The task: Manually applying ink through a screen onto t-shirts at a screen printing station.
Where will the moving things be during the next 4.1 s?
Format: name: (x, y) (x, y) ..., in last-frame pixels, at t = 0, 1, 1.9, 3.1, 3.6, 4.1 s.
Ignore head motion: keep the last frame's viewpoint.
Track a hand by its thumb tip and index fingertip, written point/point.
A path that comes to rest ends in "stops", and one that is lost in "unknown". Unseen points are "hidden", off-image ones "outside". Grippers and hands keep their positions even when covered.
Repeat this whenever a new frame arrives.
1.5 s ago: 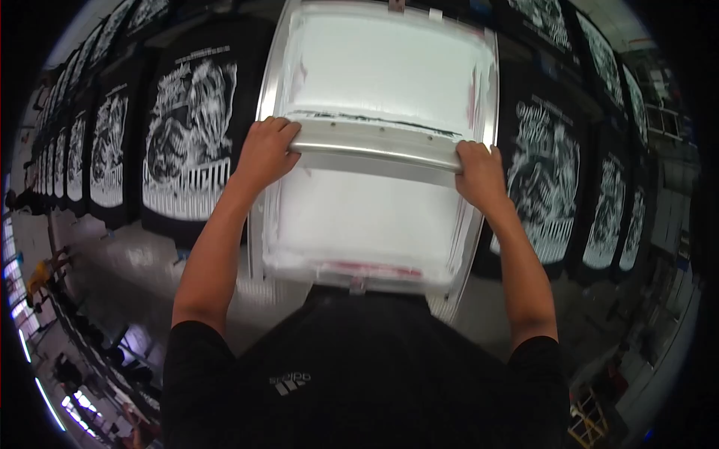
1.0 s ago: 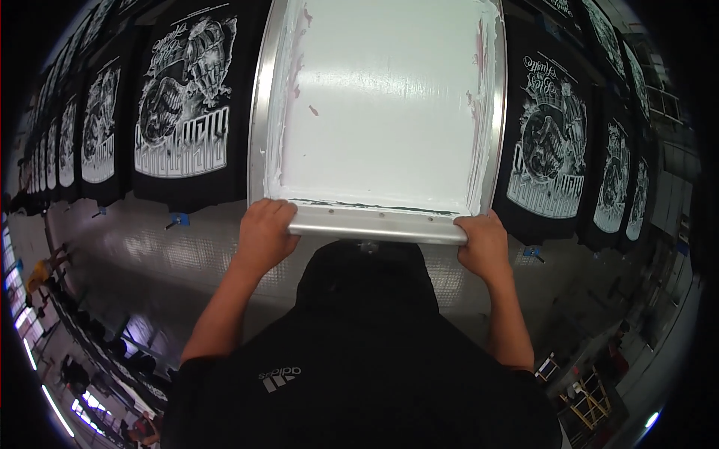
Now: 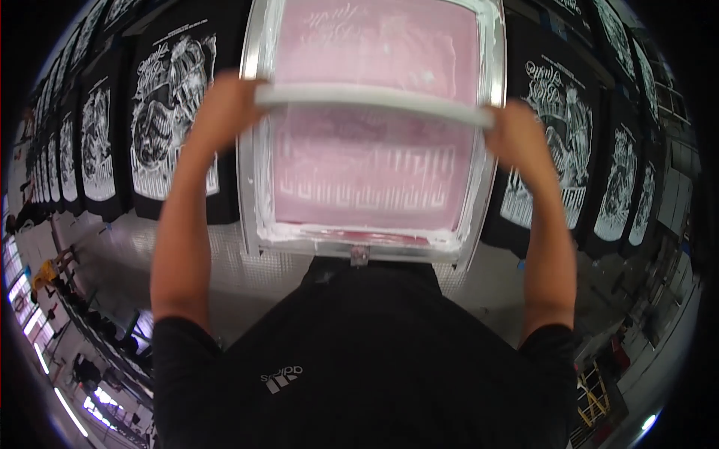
aluminum-handled squeegee: (374, 103) outside (364, 246) outside (344, 114) (358, 250)
aluminum-framed pink printing screen: (374, 114) (374, 114) (374, 114) (377, 103) (372, 102) (375, 89)
left hand: (275, 110)/(271, 88) (305, 5)/outside (285, 251)/(288, 234) (363, 279)/(356, 288) (368, 261)/(364, 271) (361, 263)/(353, 263)
right hand: (496, 130)/(483, 110) (479, 30)/(468, 13) (449, 263)/(445, 242) outside (441, 133)/(422, 111) (419, 260)/(416, 249)

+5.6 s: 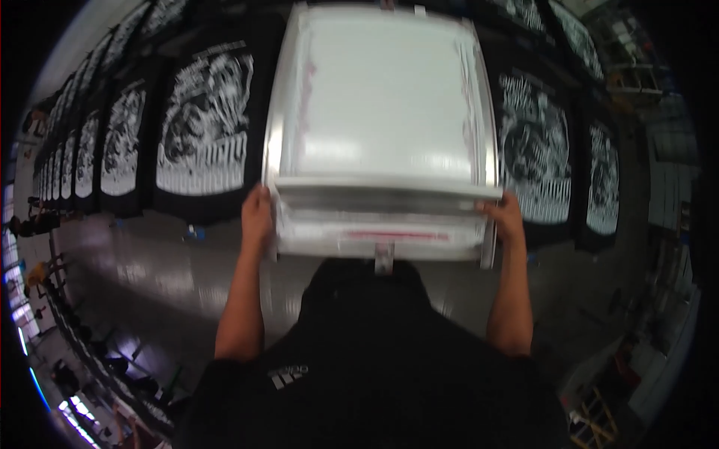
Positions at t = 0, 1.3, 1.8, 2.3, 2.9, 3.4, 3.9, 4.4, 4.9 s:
aluminum-handled squeegee: (384, 192) (376, 225) (385, 54) (380, 133) (373, 242) (380, 59) (376, 171) (373, 219) (388, 21)
left hand: (265, 189)/(269, 188) (292, 203)/(288, 184) (306, 58)/(308, 47) (299, 141)/(303, 122) (296, 250)/(301, 231) (311, 63)/(312, 47) (288, 168)/(290, 152) (297, 229)/(302, 207) (329, 25)/(324, 16)
right hand: (478, 207)/(480, 194) (467, 234)/(461, 220) (467, 73)/(463, 65) (467, 146)/(460, 130) (455, 256)/(448, 238) (455, 75)/(450, 64) (470, 179)/(458, 163) (455, 233)/(447, 211) (457, 41)/(450, 32)

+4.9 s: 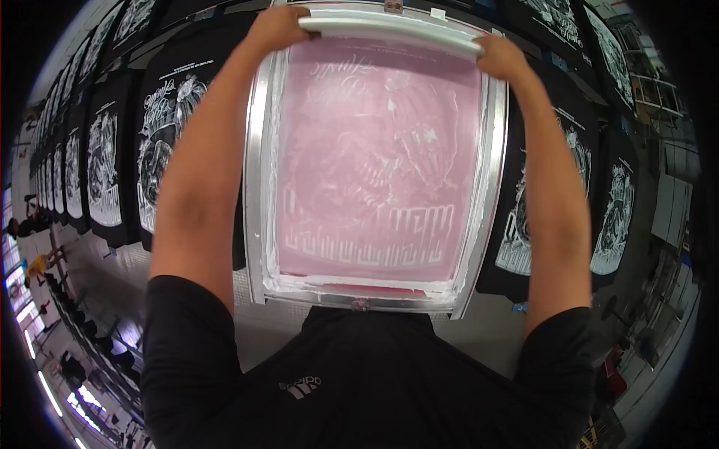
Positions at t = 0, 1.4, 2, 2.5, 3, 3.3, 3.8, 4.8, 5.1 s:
aluminum-handled squeegee: (392, 30) (384, 26) (367, 3) (351, 128) (355, 308) (363, 274) (410, 267) (532, 246) (532, 247)
aluminum-framed pink printing screen: (379, 150) (379, 150) (377, 148) (377, 142) (369, 129) (370, 137) (393, 153) (509, 174) (513, 168)
left hand: (313, 38)/(306, 24) (311, 38)/(303, 21) (354, 324)/(348, 330) (365, 309)/(363, 317) (354, 303)/(354, 298) (288, 297)/(285, 294) (264, 258)/(273, 248) (461, 246)/(444, 233) (461, 247)/(443, 233)
right hand: (480, 62)/(470, 47) (476, 59)/(467, 46) (456, 31)/(444, 16) (443, 153)/(422, 131) (405, 317)/(395, 308) (450, 290)/(457, 273) (497, 279)/(500, 261) (581, 263)/(583, 251) (577, 266)/(579, 252)

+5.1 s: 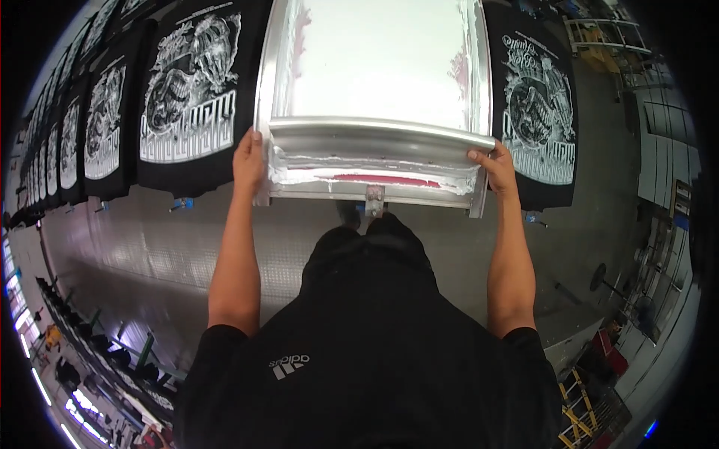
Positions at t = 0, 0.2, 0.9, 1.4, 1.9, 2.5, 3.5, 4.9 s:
aluminum-handled squeegee: (382, 135) (382, 166) outside (381, 118) (376, 199) outside (379, 123) (377, 121)
left hand: (258, 133)/(254, 129) (268, 149)/(259, 131) outside (288, 128)/(289, 109) (295, 204)/(296, 189) outside (293, 136)/(299, 117) (291, 133)/(299, 113)
right hand: (469, 154)/(472, 139) (475, 180)/(476, 167) (461, 14)/(455, 5) (478, 134)/(470, 117) (461, 214)/(454, 192) (455, 8)/outside (463, 145)/(456, 123) (462, 144)/(454, 123)

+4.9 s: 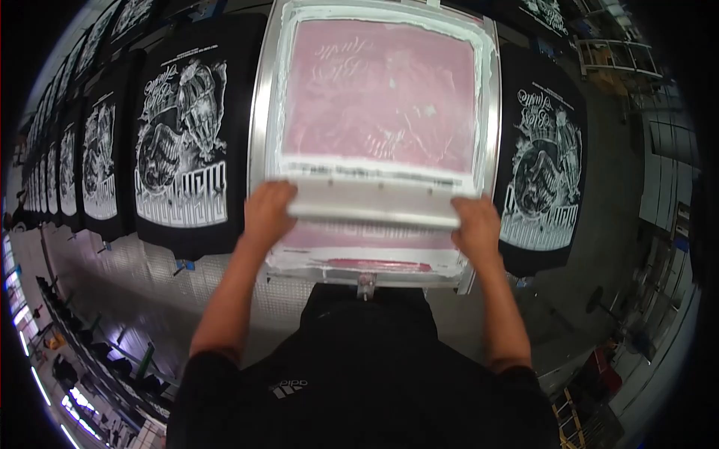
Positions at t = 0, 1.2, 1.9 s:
aluminum-handled squeegee: (374, 203) outside (360, 282)
left hand: (286, 210)/(293, 191) (366, 299)/(363, 308) (366, 288)/(357, 295)
right hand: (461, 225)/(456, 204) (436, 11)/outside (414, 292)/(405, 282)

